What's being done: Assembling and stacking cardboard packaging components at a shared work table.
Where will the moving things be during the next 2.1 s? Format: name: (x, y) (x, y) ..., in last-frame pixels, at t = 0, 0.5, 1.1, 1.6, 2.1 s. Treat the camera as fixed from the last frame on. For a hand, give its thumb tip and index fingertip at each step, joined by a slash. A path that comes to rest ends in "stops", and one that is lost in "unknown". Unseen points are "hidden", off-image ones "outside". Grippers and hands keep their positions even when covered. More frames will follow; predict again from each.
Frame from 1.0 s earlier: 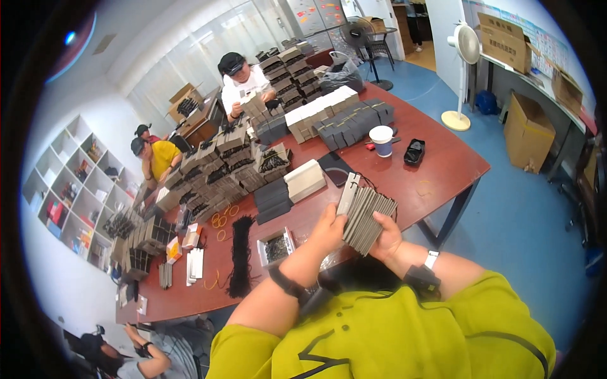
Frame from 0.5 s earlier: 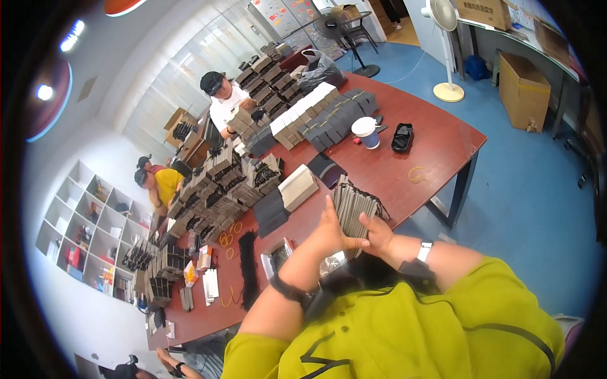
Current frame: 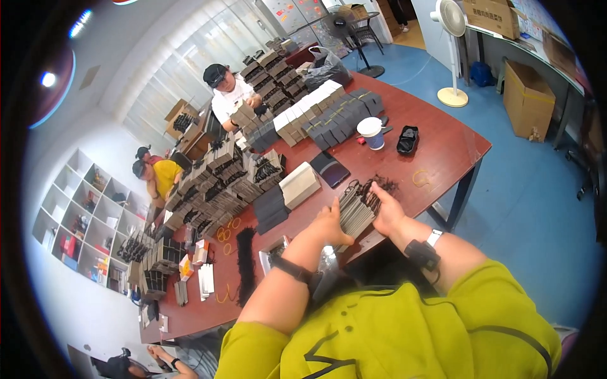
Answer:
stack of grey cardboard tags with black strings: (359, 208) (359, 210) (358, 216) (348, 224) (348, 224)
left hand: (350, 243)/(332, 197) (351, 244)/(332, 200) (353, 243)/(337, 198) (332, 215)/(321, 196) (323, 224)/(328, 205)
right hand: (372, 184)/(357, 188) (367, 173)/(368, 166) (345, 195)/(347, 183) (367, 239)/(345, 203) (360, 239)/(346, 203)

